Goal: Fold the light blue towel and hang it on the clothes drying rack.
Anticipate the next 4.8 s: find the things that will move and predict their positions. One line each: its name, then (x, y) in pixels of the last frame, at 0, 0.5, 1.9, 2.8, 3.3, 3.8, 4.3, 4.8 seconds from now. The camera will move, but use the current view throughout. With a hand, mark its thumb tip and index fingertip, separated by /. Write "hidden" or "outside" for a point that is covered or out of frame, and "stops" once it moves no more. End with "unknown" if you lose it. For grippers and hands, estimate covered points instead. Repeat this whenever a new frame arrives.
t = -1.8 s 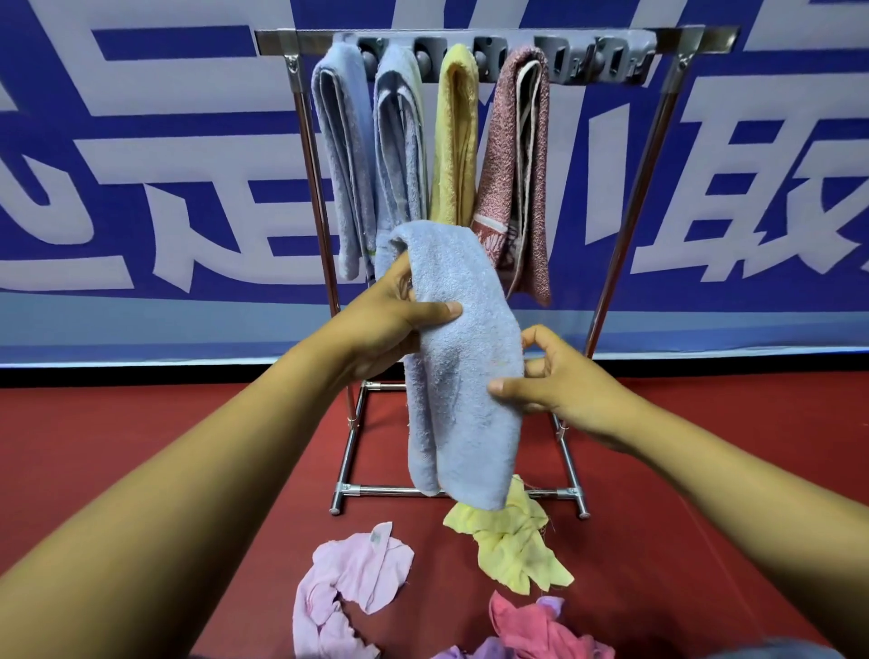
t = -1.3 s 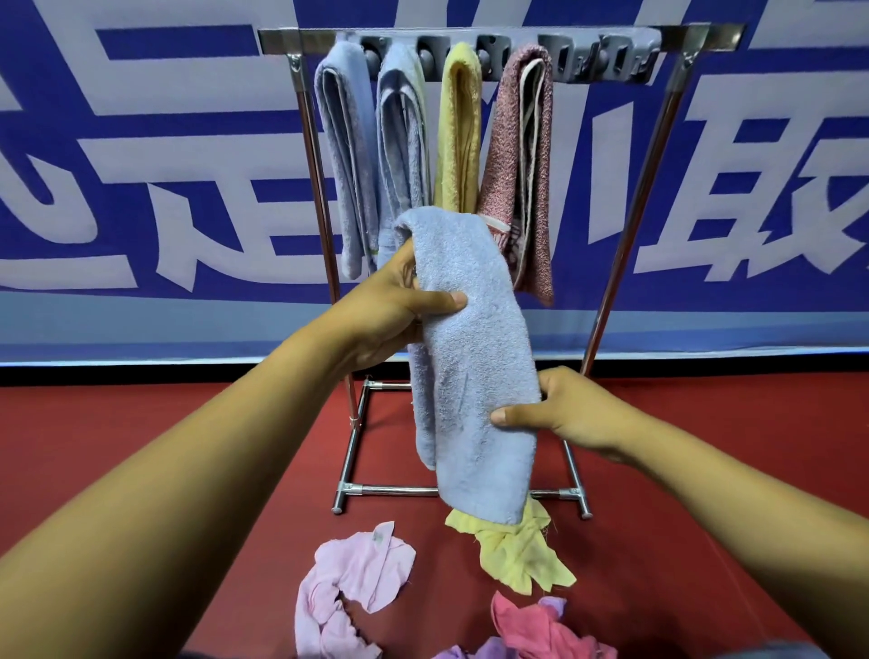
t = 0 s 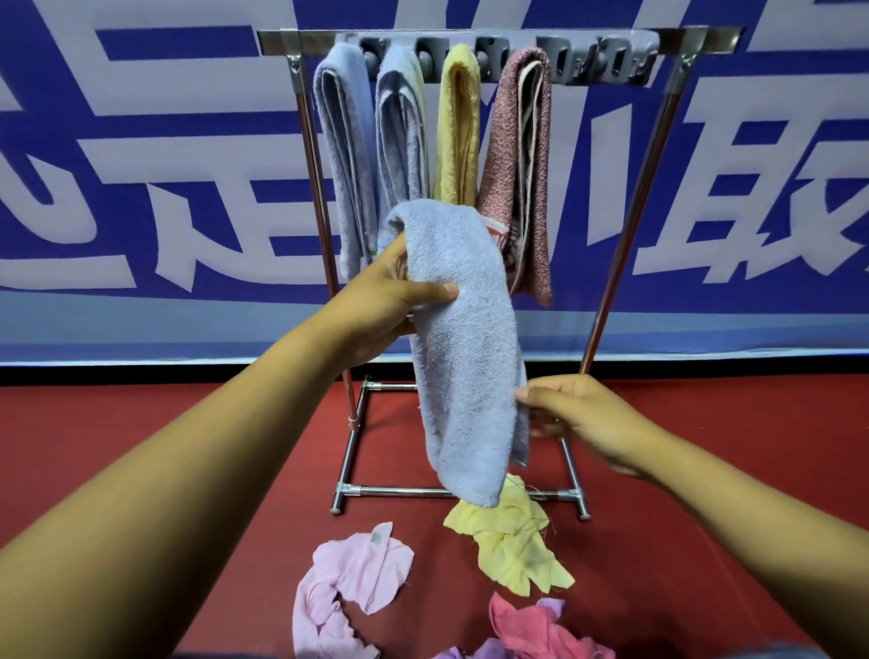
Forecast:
light blue towel: (466, 347) (461, 338) (465, 323) (450, 323) (492, 376) (505, 346) (521, 347) (530, 359)
left hand: (456, 295)/(455, 241) (448, 286)/(446, 230) (448, 275)/(451, 213) (455, 259)/(466, 239) (499, 298)/(518, 280) (481, 315)/(493, 319) (479, 365)/(480, 336) (516, 281)/(522, 308)
right hand: (510, 395)/(504, 413) (518, 411)/(522, 400) (497, 459)/(493, 427) (550, 332)/(535, 317) (498, 263)/(464, 272) (546, 308)/(536, 329) (536, 312)/(570, 298) (567, 266)/(578, 281)

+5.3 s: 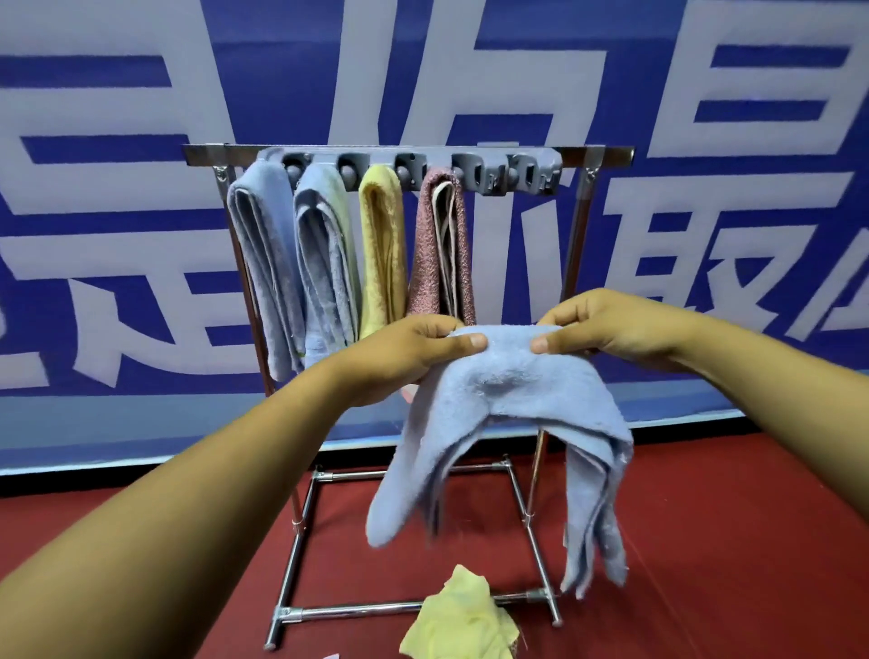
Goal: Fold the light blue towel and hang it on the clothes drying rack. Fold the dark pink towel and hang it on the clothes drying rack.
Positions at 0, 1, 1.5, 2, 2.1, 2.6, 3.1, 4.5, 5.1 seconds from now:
light blue towel: (509, 394) (512, 269) (511, 270) (510, 271) (508, 273) (503, 276) (501, 277) (487, 269) (487, 269)
left hand: (482, 339)/(468, 364) (487, 166)/(495, 179) unknown
right hand: (525, 352)/(531, 361) (530, 195)/(516, 196) unknown

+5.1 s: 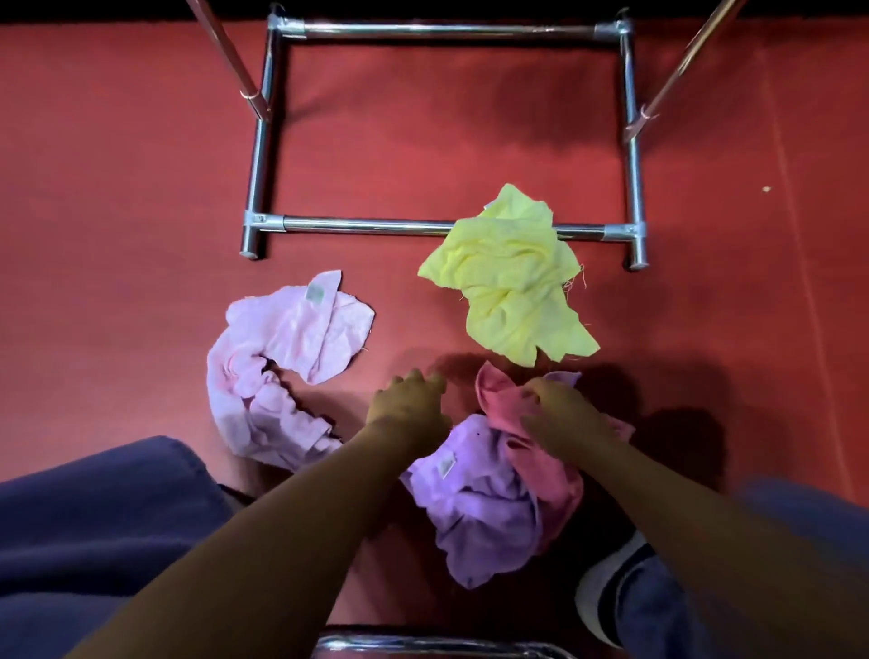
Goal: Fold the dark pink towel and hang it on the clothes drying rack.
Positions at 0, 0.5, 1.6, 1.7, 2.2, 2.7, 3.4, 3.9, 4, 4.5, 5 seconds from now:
dark pink towel: (546, 462) (541, 459) (387, 191) hidden hidden hidden hidden hidden hidden hidden hidden
left hand: (446, 413)/(440, 378) (458, 403)/(454, 376) outside unknown
right hand: (522, 430)/(529, 435) (520, 394)/(522, 391) (548, 16)/outside outside unknown

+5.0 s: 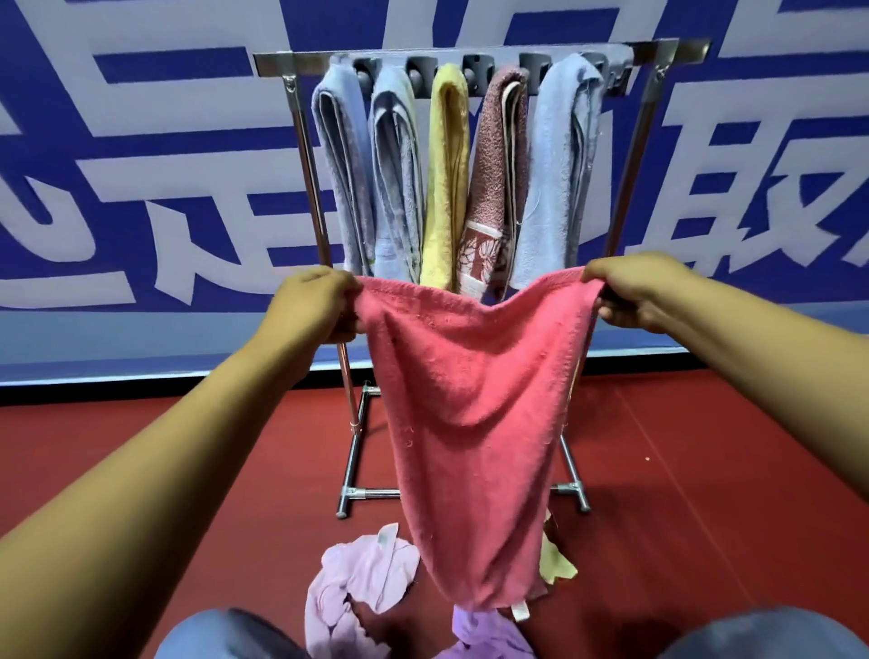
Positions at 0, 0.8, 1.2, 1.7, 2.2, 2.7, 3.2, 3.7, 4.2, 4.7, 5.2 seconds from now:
dark pink towel: (475, 428) (490, 457) (488, 464) (478, 460) (492, 436) (513, 406) (508, 431) (479, 420) (461, 384) (464, 392) (462, 411)
left hand: (353, 281)/(359, 291) (474, 324)/(479, 329) (465, 323)/(475, 333) (447, 341)/(488, 337) (467, 381)/(473, 354) (463, 373)/(454, 356) (434, 363)/(416, 361) (403, 315)/(401, 306) (385, 247)/(373, 256) (390, 251)/(362, 250) (386, 256)/(372, 228)
right hand: (585, 282)/(591, 286) (495, 323)/(486, 299) (482, 322)/(477, 287) (477, 343)/(473, 300) (499, 286)/(485, 256) (539, 264)/(531, 238) (557, 294)/(534, 276) (556, 269)/(538, 256) (534, 243)/(535, 230) (526, 236)/(531, 229) (534, 246)/(536, 239)

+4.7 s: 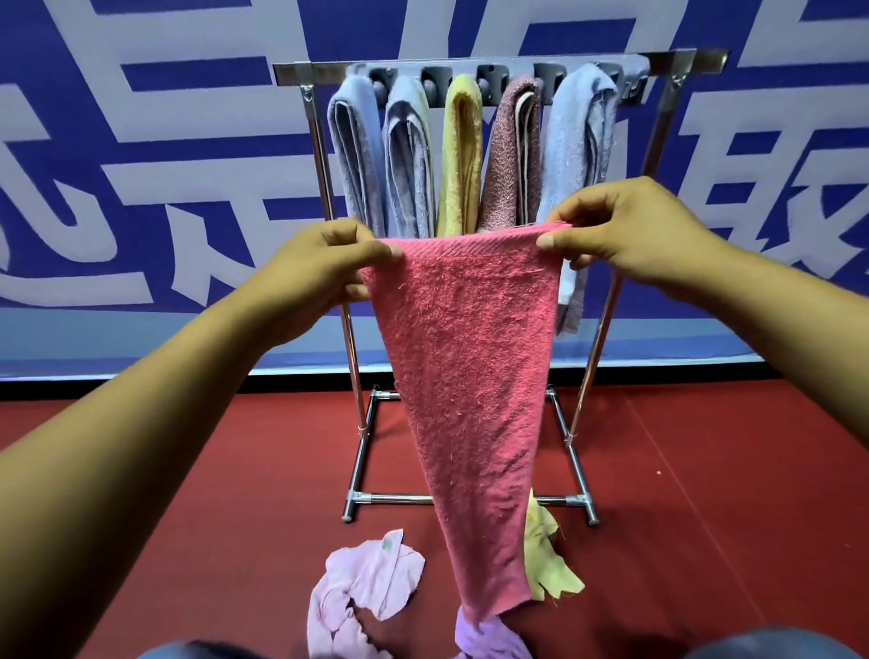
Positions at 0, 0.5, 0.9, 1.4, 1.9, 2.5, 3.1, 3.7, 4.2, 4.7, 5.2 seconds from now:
dark pink towel: (471, 401) (469, 420) (455, 400) (478, 397) (491, 433) (482, 417) (493, 426) (502, 410) (468, 424) (462, 438) (464, 445)
left hand: (400, 259)/(372, 258) (396, 263)/(383, 235) (382, 263)/(389, 251) (397, 248)/(409, 244) (441, 257)/(452, 259) (473, 264)/(479, 255) (474, 268)/(478, 258) (462, 252)/(461, 250) (403, 256)/(425, 281) (438, 307)/(457, 310) (447, 297)/(472, 304)
right hand: (537, 245)/(542, 238) (544, 255)/(547, 248) (537, 253)/(529, 254) (556, 255)/(540, 253) (538, 247)/(509, 249) (493, 252)/(481, 242) (486, 262)/(479, 248) (505, 242)/(485, 221) (566, 246)/(553, 252) (534, 287)/(509, 290) (535, 283)/(509, 288)

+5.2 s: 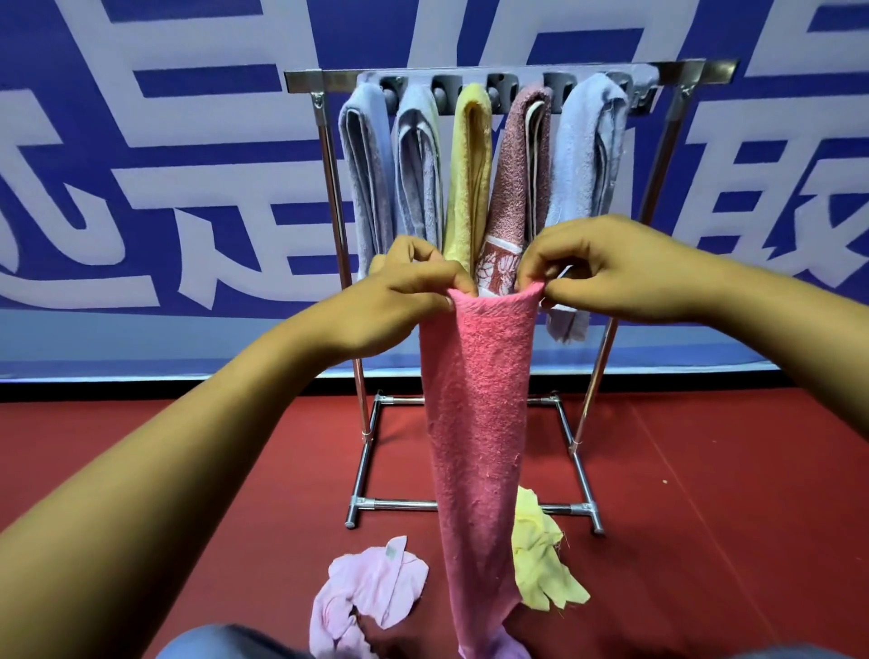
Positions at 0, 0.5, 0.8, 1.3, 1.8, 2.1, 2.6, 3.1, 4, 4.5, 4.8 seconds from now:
dark pink towel: (477, 455) (491, 456) (492, 452) (502, 446) (495, 457) (486, 452) (487, 448) (506, 448) (472, 429) (478, 426) (464, 420)
left hand: (460, 306)/(485, 313) (478, 307)/(487, 298) (464, 305)/(490, 303) (490, 317)/(464, 321) (485, 325)/(461, 325) (478, 323)/(468, 327) (468, 314)/(461, 313) (465, 310)/(474, 311) (448, 303)/(425, 293) (455, 285)/(444, 251) (444, 282)/(453, 267)
right hand: (548, 292)/(522, 298) (514, 298)/(489, 298) (526, 322)/(497, 308) (514, 305)/(516, 304) (506, 312)/(494, 304) (510, 307)/(501, 303) (506, 318)/(511, 311) (511, 324)/(511, 315) (494, 296)/(499, 293) (498, 284)/(482, 276) (487, 269)/(474, 272)

